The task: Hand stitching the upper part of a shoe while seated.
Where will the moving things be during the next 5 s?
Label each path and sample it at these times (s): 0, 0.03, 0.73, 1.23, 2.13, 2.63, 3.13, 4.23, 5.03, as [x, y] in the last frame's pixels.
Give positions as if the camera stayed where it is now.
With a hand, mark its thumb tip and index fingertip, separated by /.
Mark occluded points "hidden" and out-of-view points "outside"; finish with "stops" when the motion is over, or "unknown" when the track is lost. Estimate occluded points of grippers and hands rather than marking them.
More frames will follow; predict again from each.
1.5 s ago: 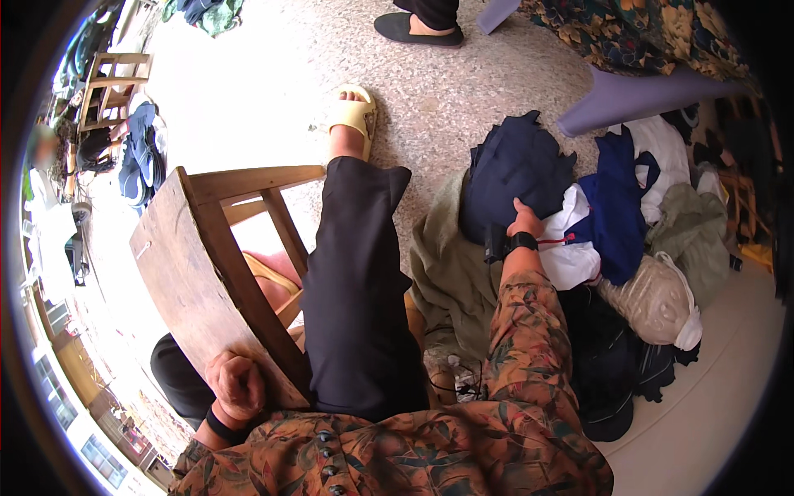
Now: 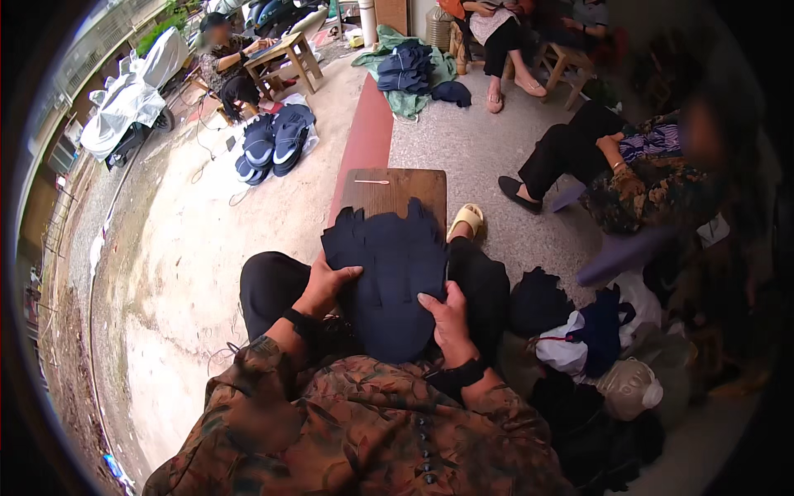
stack of navy fabric shoe uppers: [390, 278] [389, 277] [389, 275] [395, 270] [399, 273] [392, 269] [399, 271] [369, 254] [369, 254]
pink lacing needle: [372, 182] [372, 182] [372, 182] [372, 182] [372, 182] [372, 182] [377, 177] [352, 307] [330, 305]
left hand: [366, 265]/[353, 237] [361, 267]/[348, 239] [362, 256]/[357, 235] [360, 241]/[365, 240] [342, 220]/[352, 218] [370, 196]/[373, 180] [372, 190]/[371, 187] [328, 309]/[324, 290] [320, 314]/[320, 307]
right hand: [428, 300]/[430, 274] [424, 298]/[427, 274] [424, 307]/[421, 303] [429, 263]/[424, 260] [430, 293]/[431, 278] [417, 278]/[434, 249] [403, 282]/[404, 252] [354, 291]/[356, 298] [330, 286]/[328, 298]

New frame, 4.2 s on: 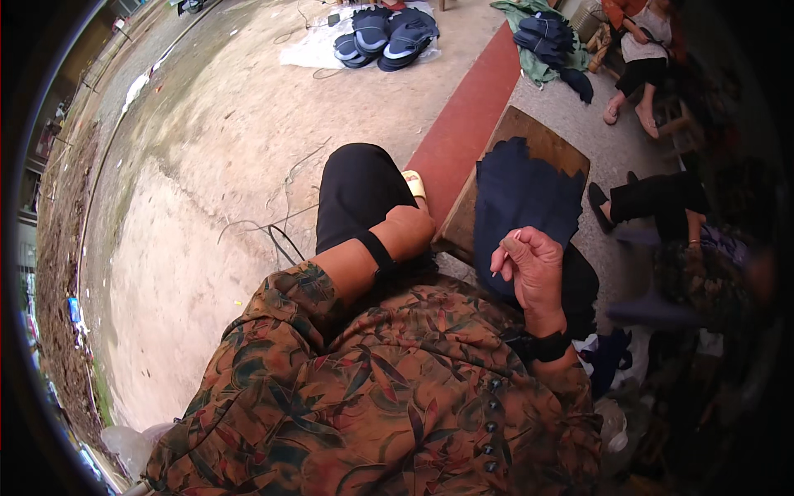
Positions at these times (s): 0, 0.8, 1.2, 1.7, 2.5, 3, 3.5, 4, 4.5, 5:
pink lacing needle: [506, 254] [482, 241] [497, 239] [500, 229] [491, 227] [489, 228] [462, 251] [476, 236] [673, 247] [622, 201]
black cord lace: hidden [453, 241] [466, 216] [493, 227] [486, 228] [484, 231] [452, 227] [467, 249] [499, 222] [482, 168]
left hand: [420, 231]/[422, 210] [453, 243]/[452, 234] [483, 192]/[492, 198] [490, 230]/[487, 235] [488, 235]/[484, 230] [488, 235]/[485, 239] [460, 176]/[464, 187] [448, 234]/[448, 232] [336, 219]/[331, 223] [546, 277]/[559, 203]
right hand: [509, 237]/[504, 245] [482, 220]/[472, 230] [492, 224]/[479, 224] [495, 236]/[487, 239] [488, 239]/[484, 231] [488, 239]/[485, 240] [470, 258]/[465, 253] [469, 239]/[482, 254] [693, 212]/[687, 228] [520, 243]/[515, 241]

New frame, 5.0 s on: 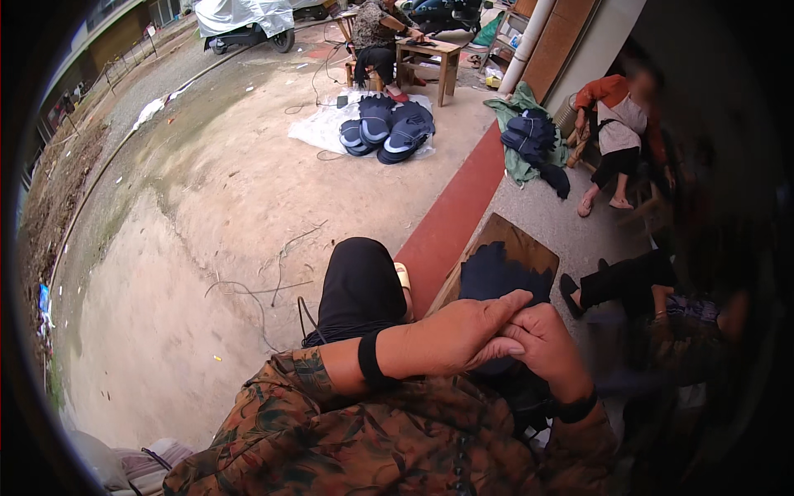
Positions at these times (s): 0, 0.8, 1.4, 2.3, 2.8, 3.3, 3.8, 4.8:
stack of navy fabric shoe uppers: [502, 279] [499, 302] [498, 301] [489, 303] [495, 306] [498, 307] [492, 310] [499, 305]
pink lacing needle: [577, 290] [481, 240] [483, 295] [496, 305] [502, 310] [511, 304] [495, 301] [501, 299]
black cord lace: [468, 269] [450, 210] hidden hidden hidden hidden hidden [471, 275]
left hand: [516, 351]/[526, 298] [457, 240]/[462, 238] [471, 291]/[469, 291] [476, 289]/[481, 270] [481, 304]/[487, 279] [501, 306]/[505, 300] [487, 295]/[483, 294] [501, 316]/[513, 300]
right hand: [496, 328]/[492, 327] [474, 329]/[491, 301] [468, 333]/[481, 307] [481, 281]/[481, 280] [515, 319]/[514, 320] [517, 305]/[521, 308] [497, 321]/[519, 310] [509, 314]/[515, 310]

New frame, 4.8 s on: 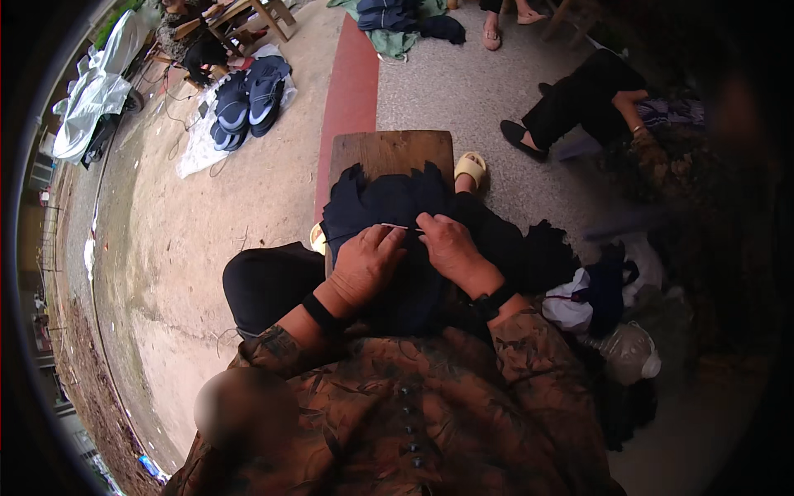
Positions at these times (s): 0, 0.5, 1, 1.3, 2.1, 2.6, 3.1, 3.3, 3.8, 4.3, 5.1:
pink lacing needle: [399, 227] [397, 226] [394, 227] [400, 226] [432, 218] [413, 224] [420, 211] [424, 199] [615, 222] [666, 248] [684, 262]
black cord lace: [347, 224] [353, 233] [347, 238] [351, 238] [346, 233] [351, 231] [346, 233] [350, 233] [560, 236] [585, 246] [600, 253]
left hand: [402, 254]/[403, 230] [406, 268]/[416, 243] [404, 273]/[411, 244] [406, 271]/[413, 246] [408, 264]/[414, 243] [410, 262]/[416, 243] [407, 264]/[413, 244] [409, 263]/[415, 243] stops
right hand: [421, 237]/[424, 229] [415, 232]/[418, 229] [419, 239]/[420, 232] [424, 239]/[426, 235] [437, 210]/[437, 218] [424, 232]/[420, 213] [422, 219]/[425, 219] [427, 213]/[430, 216] [610, 229]/[604, 230] [661, 251]/[654, 254] [678, 264]/[672, 265]

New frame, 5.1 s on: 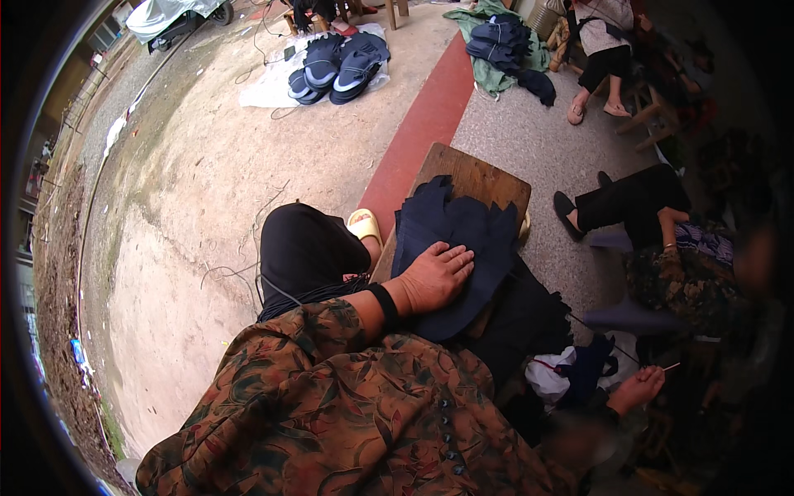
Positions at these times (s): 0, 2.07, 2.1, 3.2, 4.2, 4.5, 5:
pink lacing needle: [667, 368] [461, 250] [459, 249] [430, 218] [229, 159] [219, 160] [436, 258]
black cord lace: [602, 337] hidden hidden [416, 224] [335, 209] [330, 208] [429, 249]
left hand: [458, 282]/[470, 262] [440, 253]/[438, 246] [438, 253]/[435, 246] [432, 204]/[433, 210] [234, 160]/[239, 155] [224, 161]/[229, 155] [418, 261]/[424, 256]
right hand: [662, 368]/[657, 368] [450, 272]/[450, 252] [451, 271]/[451, 251] [433, 283]/[444, 258] [433, 280]/[481, 253] [436, 280]/[480, 249] [455, 286]/[482, 264]

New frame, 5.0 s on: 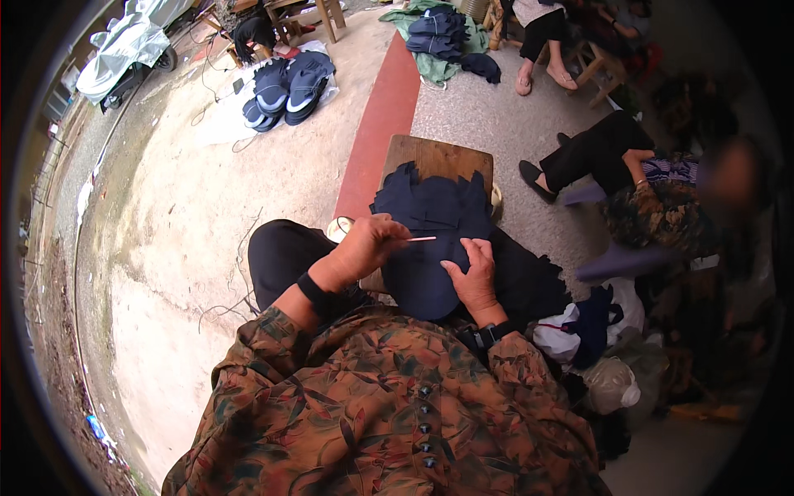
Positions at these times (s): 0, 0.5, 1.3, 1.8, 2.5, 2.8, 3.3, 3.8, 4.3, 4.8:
pink lacing needle: [418, 239] [431, 245] [434, 247] [493, 256] [553, 233] [598, 257] [614, 268] [496, 233] [438, 257] [435, 256]
black cord lace: [409, 232] [357, 210] [362, 200] [456, 252] [507, 260] [547, 265] [564, 274] [488, 256] [420, 225] [421, 232]
left hand: [402, 246]/[406, 240] [415, 245]/[415, 245] [429, 281]/[439, 263] [425, 279]/[437, 262] [428, 278]/[437, 259] [431, 270]/[441, 242] [422, 253]/[421, 224] [417, 264]/[423, 238] [405, 272]/[413, 251] [407, 270]/[413, 256]
right hand: [444, 265]/[464, 237] [442, 263]/[454, 243] [456, 253]/[457, 249] [506, 263]/[511, 265] [551, 236]/[544, 247] [598, 258]/[591, 265] [614, 266]/[605, 274] [499, 242]/[499, 246] [445, 261]/[452, 264] [443, 260]/[449, 263]

